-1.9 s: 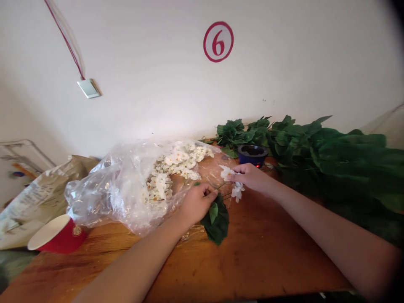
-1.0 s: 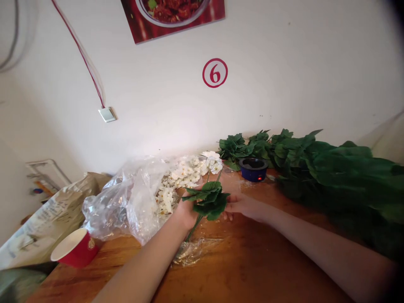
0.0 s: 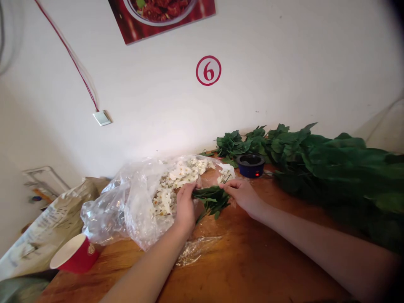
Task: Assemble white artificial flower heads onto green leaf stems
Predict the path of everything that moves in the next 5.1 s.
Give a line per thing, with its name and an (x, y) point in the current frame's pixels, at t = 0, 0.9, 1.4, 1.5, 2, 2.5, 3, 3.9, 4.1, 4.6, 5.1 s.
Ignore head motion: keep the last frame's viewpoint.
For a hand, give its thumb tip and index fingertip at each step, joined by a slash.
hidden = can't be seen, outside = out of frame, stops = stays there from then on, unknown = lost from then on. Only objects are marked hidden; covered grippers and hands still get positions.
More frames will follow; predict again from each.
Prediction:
green leaf stem with white flowers: (213, 199) (219, 212) (219, 214) (219, 214) (218, 212) (220, 221) (222, 225) (217, 219) (216, 215) (220, 227) (219, 229)
white artificial flower cluster: hidden hidden hidden hidden hidden hidden hidden (201, 187) (199, 185) (212, 196) (211, 196)
right hand: (220, 184)/(224, 194) (221, 186)/(228, 196) (220, 189)/(227, 198) (220, 189)/(226, 199) (221, 191)/(229, 202) (219, 192)/(232, 204) (203, 187)/(205, 191) (216, 185)/(212, 186) (212, 186)/(212, 175) (212, 213)/(206, 188) (210, 210)/(203, 183)

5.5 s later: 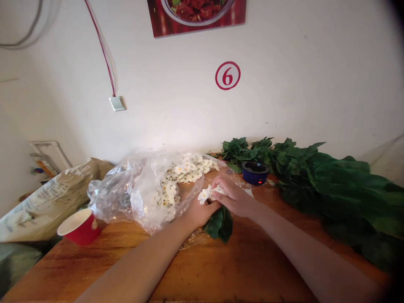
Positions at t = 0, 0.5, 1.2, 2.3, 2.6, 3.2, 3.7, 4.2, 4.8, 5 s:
white artificial flower cluster: (210, 194) (210, 194) (213, 188) (214, 184) (216, 184) (214, 190) (214, 192) (209, 195) stops
left hand: (220, 200)/(220, 199) (224, 202)/(220, 202) (215, 193)/(216, 209) (216, 191)/(216, 203) (217, 195)/(214, 204) (219, 197)/(219, 206) (223, 205)/(221, 210) (220, 204)/(225, 197) (216, 199)/(221, 200) (217, 197)/(218, 204)
right hand: (215, 193)/(212, 191) (215, 188)/(215, 191) (219, 189)/(214, 182) (218, 188)/(211, 182) (217, 188)/(213, 173) (212, 191)/(208, 180) (214, 188)/(215, 192) (211, 193)/(212, 198) (212, 203)/(209, 193) (220, 197)/(209, 190)

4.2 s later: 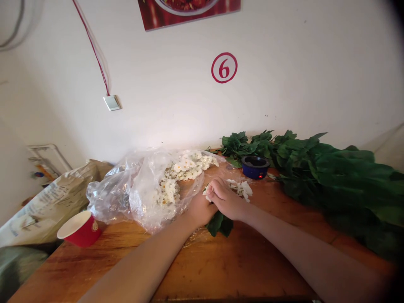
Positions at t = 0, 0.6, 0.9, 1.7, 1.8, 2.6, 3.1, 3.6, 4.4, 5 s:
green leaf stem with white flowers: (220, 223) (219, 220) (219, 218) (220, 217) (219, 218) (219, 221) (219, 225) (220, 222) (220, 213) (220, 214)
white artificial flower cluster: (208, 193) (211, 191) (211, 191) (208, 192) (208, 192) (210, 198) (209, 195) (210, 195) (260, 155) (259, 159)
left hand: (220, 200)/(225, 194) (216, 196)/(221, 196) (217, 194)/(218, 201) (221, 196)/(223, 197) (222, 196)/(222, 199) (226, 201)/(229, 200) (221, 201)/(224, 197) (216, 202)/(218, 203) (226, 200)/(221, 206) (226, 201)/(221, 207)
right hand: (210, 190)/(212, 195) (212, 201)/(208, 190) (220, 193)/(208, 187) (216, 192)/(214, 192) (216, 194)/(215, 195) (219, 199)/(213, 192) (211, 213)/(203, 185) (212, 195)/(210, 201) (260, 152)/(262, 152) (261, 155)/(258, 160)

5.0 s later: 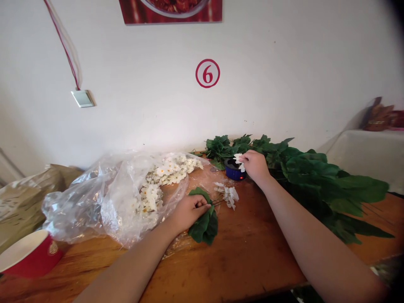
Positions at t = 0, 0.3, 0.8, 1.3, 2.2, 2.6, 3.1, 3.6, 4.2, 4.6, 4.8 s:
white artificial flower cluster: (240, 162) (240, 162) (243, 161) (239, 159) (216, 180) (216, 180) (214, 183) (213, 180) (210, 182) (207, 183) (207, 184)
left hand: (210, 205)/(205, 212) (210, 205)/(205, 211) (208, 204)/(205, 209) (206, 205)/(202, 209) (201, 203)/(198, 206) (201, 203)/(197, 207) (201, 203)/(198, 206) (203, 202)/(199, 206) (204, 203)/(200, 208) (201, 206)/(201, 210) (201, 206)/(201, 210)
right hand: (242, 158)/(240, 163) (242, 159)/(239, 163) (246, 158)/(243, 159) (238, 157)/(239, 156) (212, 176)/(214, 177) (212, 176)/(215, 177) (210, 178)/(213, 179) (213, 193)/(208, 185) (212, 194)/(217, 194) (212, 196)/(216, 197) (213, 197)/(216, 198)

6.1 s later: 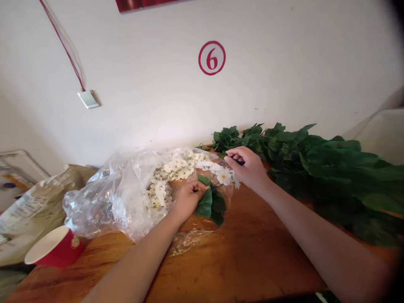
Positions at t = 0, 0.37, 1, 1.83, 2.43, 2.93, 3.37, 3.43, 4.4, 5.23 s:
green leaf stem with white flowers: (211, 201) (206, 188) (197, 165) (217, 177) (213, 179) (209, 177) (208, 176) (208, 176) (211, 180) (210, 185)
white artificial flower cluster: (216, 171) (208, 160) (194, 137) (230, 155) (222, 158) (220, 151) (220, 150) (220, 150) (219, 156) (221, 164)
right hand: (229, 159)/(227, 156) (219, 164)/(216, 174) (197, 196)/(203, 202) (199, 195)/(200, 207) (243, 148)/(238, 148) (235, 153)/(231, 154) (236, 151)/(241, 159) (236, 152)/(245, 161) (235, 163)/(226, 160) (229, 166)/(229, 173)

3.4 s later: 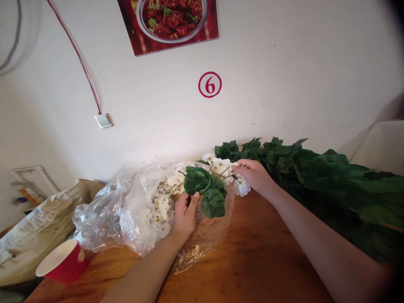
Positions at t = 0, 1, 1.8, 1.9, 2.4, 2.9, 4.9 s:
green leaf stem with white flowers: (208, 189) (211, 193) (211, 198) (212, 200) (212, 201) (212, 202) (217, 229)
white artificial flower cluster: (218, 165) (218, 170) (221, 177) (221, 178) (222, 182) (222, 183) (243, 225)
left hand: (197, 195)/(198, 197) (202, 196)/(198, 206) (197, 193)/(189, 188) (206, 198)/(203, 193) (217, 212)/(216, 203) (217, 211)/(218, 207) (223, 222)/(218, 223)
right hand: (233, 166)/(242, 174) (233, 177)/(225, 174) (227, 180)/(228, 186) (227, 181)/(229, 187) (226, 185)/(229, 190) (227, 184)/(228, 190) (220, 200)/(225, 206)

